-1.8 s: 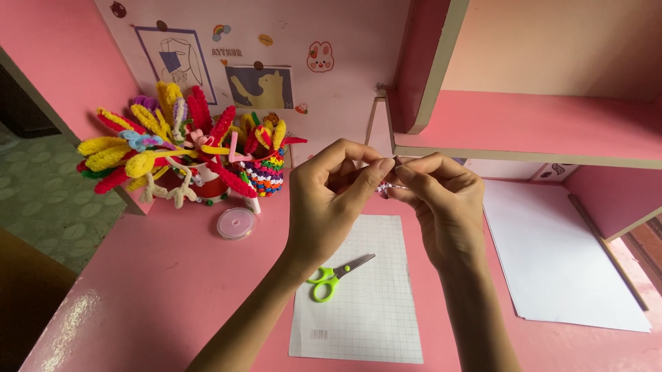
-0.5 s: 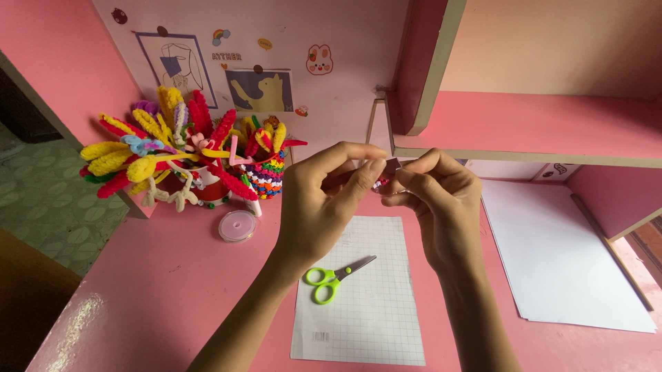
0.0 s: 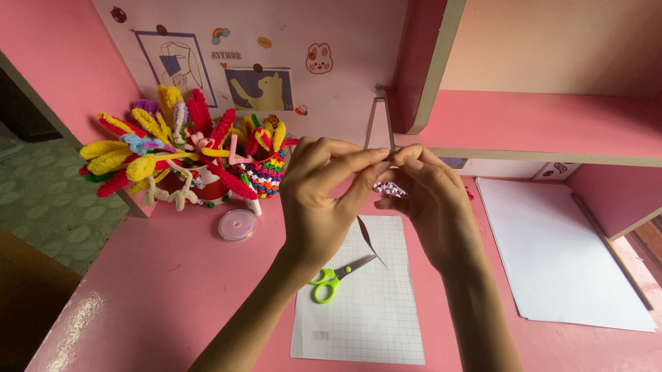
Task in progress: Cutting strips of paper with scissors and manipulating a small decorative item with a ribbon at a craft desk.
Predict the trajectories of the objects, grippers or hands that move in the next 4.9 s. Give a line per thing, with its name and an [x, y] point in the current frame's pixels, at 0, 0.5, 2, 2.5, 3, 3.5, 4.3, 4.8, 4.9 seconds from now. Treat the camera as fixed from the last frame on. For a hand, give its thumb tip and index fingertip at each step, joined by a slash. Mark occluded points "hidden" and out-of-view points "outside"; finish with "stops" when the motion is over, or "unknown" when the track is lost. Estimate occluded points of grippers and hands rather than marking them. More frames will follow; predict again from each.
dark brown paper strip: [391, 161] [379, 161] [377, 163] [373, 158] [378, 160] [375, 164] [381, 167] stops
left hand: [376, 157]/[384, 150] [371, 159]/[378, 163] [374, 165]/[373, 180] [379, 176]/[382, 181] [371, 160]/[380, 164] [376, 174]/[388, 170] [372, 167]/[382, 176] [382, 173]/[384, 174] [381, 169]/[383, 171]
right hand: [406, 161]/[400, 175] [386, 166]/[386, 164] [385, 173]/[383, 166] [388, 176]/[390, 154] [388, 173]/[390, 162] [393, 174]/[389, 168] [399, 169]/[387, 160] [393, 173]/[386, 163] [394, 171]/[385, 163]

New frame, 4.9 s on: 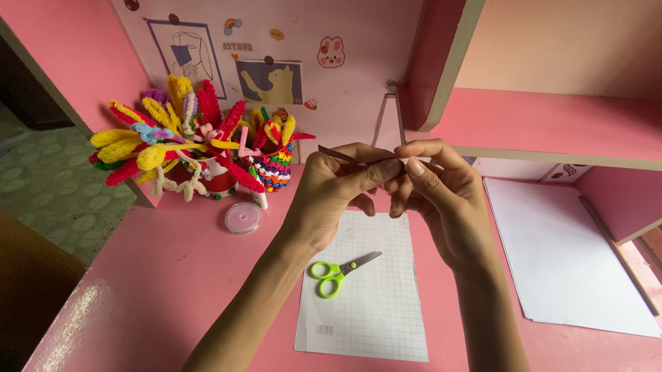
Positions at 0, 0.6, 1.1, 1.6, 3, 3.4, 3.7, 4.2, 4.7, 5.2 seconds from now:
dark brown paper strip: [397, 161] [399, 163] [401, 164] [402, 164] [400, 168] [403, 165] [404, 163] [401, 165] [410, 154] [397, 158]
left hand: [396, 164]/[397, 166] [393, 163]/[401, 174] [394, 166]/[397, 168] [391, 162]/[395, 172] [398, 172]/[402, 180] [393, 165]/[395, 171] [391, 164]/[399, 168] [395, 166]/[396, 170] [385, 168]/[404, 152] [390, 161]/[390, 164]
right hand: [409, 166]/[399, 158] [414, 164]/[408, 162] [411, 166]/[391, 154] [415, 160]/[399, 154] [409, 170]/[399, 166] [413, 166]/[398, 156] [416, 161]/[401, 155] [407, 164]/[399, 156] [420, 158]/[412, 166] [411, 167]/[398, 150]

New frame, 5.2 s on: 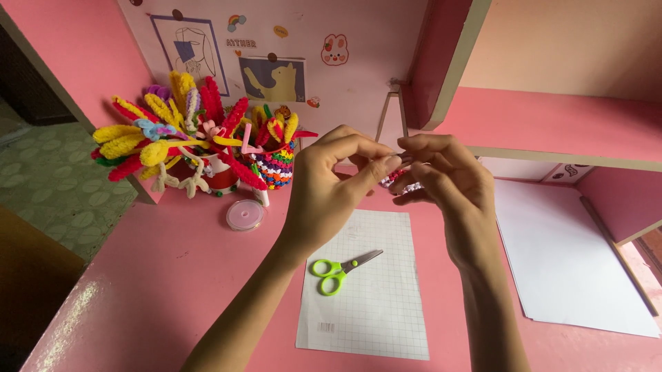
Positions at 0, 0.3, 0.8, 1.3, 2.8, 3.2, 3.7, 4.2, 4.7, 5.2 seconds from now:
dark brown paper strip: [402, 157] [395, 156] [400, 161] [393, 157] [391, 169] [385, 173] [385, 175] [388, 171] stops
left hand: [395, 159]/[395, 163] [389, 154]/[396, 159] [388, 157]/[394, 160] [384, 158]/[392, 161] [379, 165]/[383, 176] [381, 173]/[381, 184] [376, 177]/[379, 185] [383, 171]/[386, 176] stops
right hand: [416, 166]/[402, 149] [391, 169]/[396, 152] [393, 173]/[398, 146] [392, 167]/[396, 147] [383, 183]/[391, 162] [385, 189]/[387, 161] [384, 189]/[384, 164] [387, 185]/[389, 161] [391, 176]/[386, 167] [392, 176]/[389, 162]

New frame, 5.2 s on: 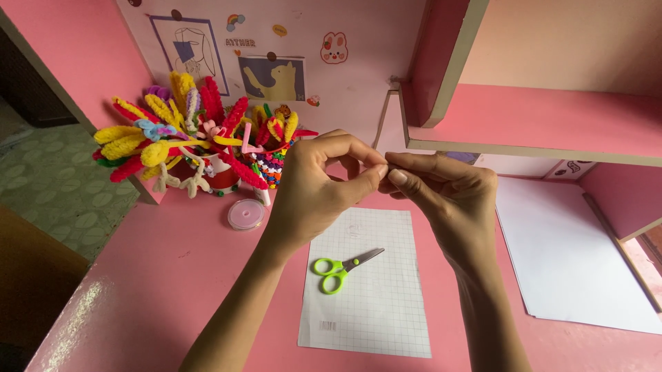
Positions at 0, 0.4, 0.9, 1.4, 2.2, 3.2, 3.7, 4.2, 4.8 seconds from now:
dark brown paper strip: [390, 168] [391, 166] [394, 154] [400, 153] [395, 164] [411, 169] [414, 164] [415, 161] [411, 168]
left hand: [382, 170]/[384, 173] [384, 167]/[387, 166] [386, 157]/[395, 156] [389, 152]/[395, 148] [380, 154]/[386, 160] [396, 163]/[398, 173] [403, 160]/[402, 165] [400, 163]/[403, 171] [395, 163]/[398, 170]
right hand: [391, 174]/[389, 159] [394, 173]/[389, 153] [400, 168]/[397, 143] [398, 164]/[408, 141] [388, 178]/[401, 150] [403, 180]/[405, 155] [412, 174]/[408, 146] [414, 173]/[417, 149] [409, 176]/[411, 157]

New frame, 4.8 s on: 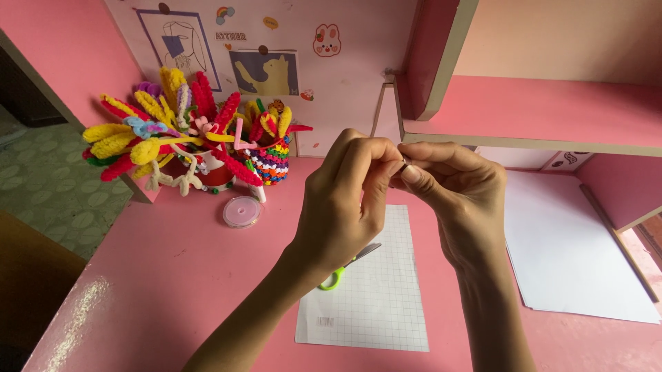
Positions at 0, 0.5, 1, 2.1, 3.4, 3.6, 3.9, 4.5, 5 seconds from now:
dark brown paper strip: [404, 163] [405, 160] [405, 160] [425, 192] [431, 192] stops
green-handled scissors: [345, 263] [345, 263] [345, 263] [345, 263] [347, 271] [352, 262] [331, 225] [348, 248] [349, 251]
sheet of grid paper: [362, 276] [362, 276] [362, 276] [362, 276] [363, 277] [367, 275] [390, 268] [476, 300] [470, 302]
left hand: [388, 158]/[391, 165] [389, 157]/[389, 163] [388, 161]/[389, 168] [396, 174]/[389, 191] [319, 271]/[320, 273] [326, 266]/[323, 268] [329, 243]/[321, 240] [334, 266]/[325, 261] [333, 269]/[322, 268]
right hand: [403, 171]/[404, 152] [404, 172]/[405, 147] [404, 171]/[404, 151] [426, 199]/[426, 194] [392, 241]/[413, 222] [394, 236]/[404, 224] [418, 219]/[421, 209] [484, 226]/[489, 231] [479, 226]/[478, 228]

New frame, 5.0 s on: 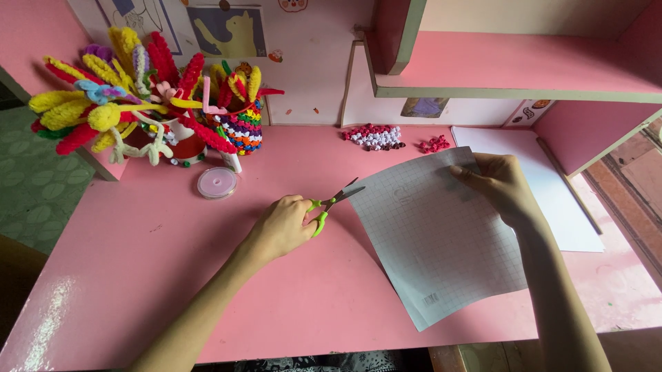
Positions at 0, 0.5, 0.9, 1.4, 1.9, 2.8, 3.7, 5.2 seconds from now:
sheet of grid paper: [442, 230] [441, 231] [442, 232] [442, 233] [441, 233] [440, 234] [427, 232] [410, 245]
right hand: [448, 170]/[447, 172] [448, 171]/[447, 174] [449, 172]/[449, 175] [448, 172]/[449, 177] [447, 174]/[446, 177] [449, 174]/[449, 178] [441, 176]/[441, 181] [419, 188]/[416, 188]

